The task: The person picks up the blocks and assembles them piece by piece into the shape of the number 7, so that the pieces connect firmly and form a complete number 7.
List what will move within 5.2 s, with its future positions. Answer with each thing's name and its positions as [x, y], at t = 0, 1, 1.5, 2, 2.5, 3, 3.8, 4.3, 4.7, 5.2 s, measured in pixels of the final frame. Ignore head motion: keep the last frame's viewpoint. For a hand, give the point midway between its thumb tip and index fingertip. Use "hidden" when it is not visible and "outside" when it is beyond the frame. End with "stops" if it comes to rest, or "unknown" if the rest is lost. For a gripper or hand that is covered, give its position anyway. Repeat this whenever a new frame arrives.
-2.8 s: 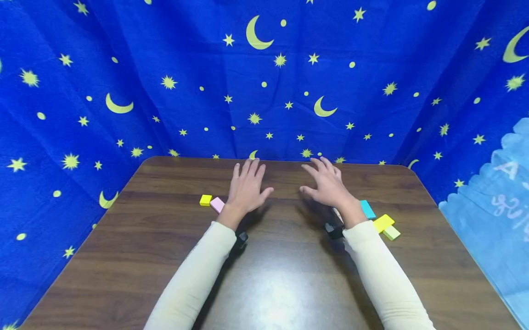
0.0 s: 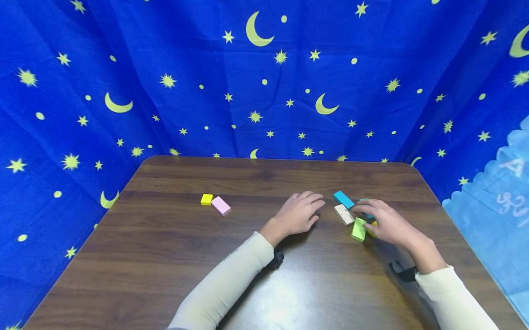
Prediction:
natural wood block: [344, 214] [338, 223] [337, 225] [334, 229] [319, 229] [293, 232] [278, 241] stops
light green rectangular block: [359, 229] [358, 229] [356, 231] [355, 228] [352, 226] [338, 221] [307, 217] [296, 220] [290, 225] [289, 226]
left hand: [320, 209] [333, 222] [335, 227] [334, 231] [319, 233] [295, 235] [278, 246] stops
right hand: [356, 217] [356, 230] [354, 230] [352, 229] [349, 227] [334, 224] [304, 219] [295, 221] [288, 225] [287, 224]

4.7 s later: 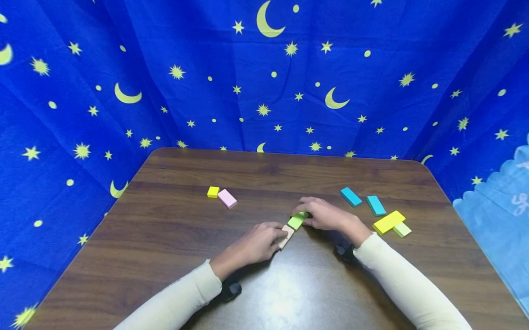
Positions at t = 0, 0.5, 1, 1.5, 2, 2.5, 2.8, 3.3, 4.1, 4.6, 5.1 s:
teal rectangular block: [351, 196] [351, 196] [351, 196] [351, 196] [351, 196] [351, 196] [351, 196] [350, 197] [351, 197] [350, 196] [334, 192]
right hand: [295, 220] [293, 220] [295, 219] [295, 220] [293, 221] [296, 219] [321, 202] [347, 191] [347, 195] [347, 195] [332, 191]

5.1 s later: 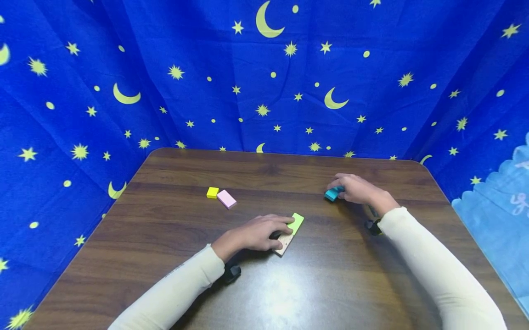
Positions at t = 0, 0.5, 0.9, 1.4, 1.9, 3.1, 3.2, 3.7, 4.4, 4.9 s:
teal rectangular block: [334, 192] [313, 198] [308, 204] [304, 209] stops
right hand: [332, 192] [311, 197] [306, 203] [301, 209] [299, 209] [296, 212] [296, 212] [300, 208] [361, 205] [383, 224]

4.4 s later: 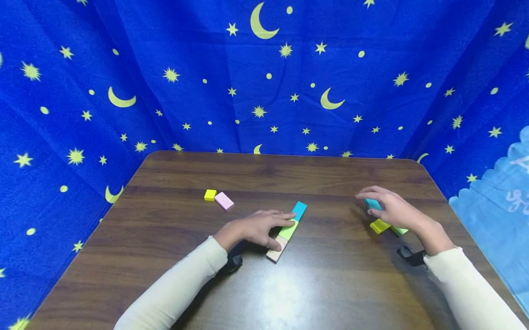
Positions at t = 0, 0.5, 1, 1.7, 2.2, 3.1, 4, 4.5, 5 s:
long yellow block: [383, 224] [383, 224] [383, 222] [386, 219] [381, 208] [345, 193] [316, 192] [311, 193] [307, 196]
right hand: [359, 204] [380, 223] [381, 225] [381, 221] [376, 210] [344, 194] [315, 192] [309, 194] [306, 195]

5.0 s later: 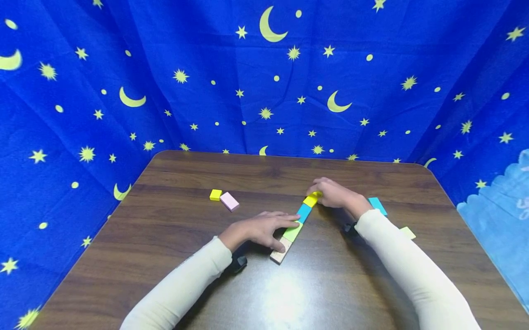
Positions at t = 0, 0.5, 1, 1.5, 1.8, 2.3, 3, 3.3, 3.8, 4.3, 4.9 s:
right hand: [311, 197] [310, 198] [310, 200] [310, 201] [310, 202] [310, 203] [350, 202] [382, 213] [398, 230] [404, 240] [401, 233]

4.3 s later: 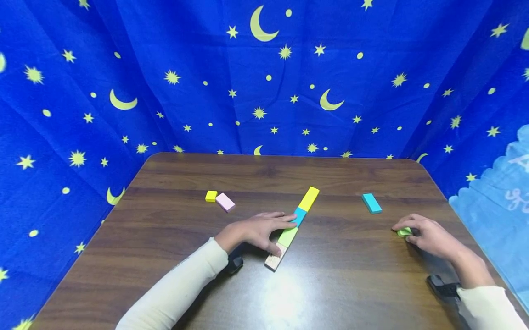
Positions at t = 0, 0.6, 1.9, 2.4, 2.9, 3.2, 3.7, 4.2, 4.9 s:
small light green block: [405, 232] [399, 226] [349, 187] [335, 181] [328, 180] [323, 180] [318, 181] stops
right hand: [398, 235] [395, 228] [346, 187] [333, 182] [325, 180] [320, 180] [316, 180] stops

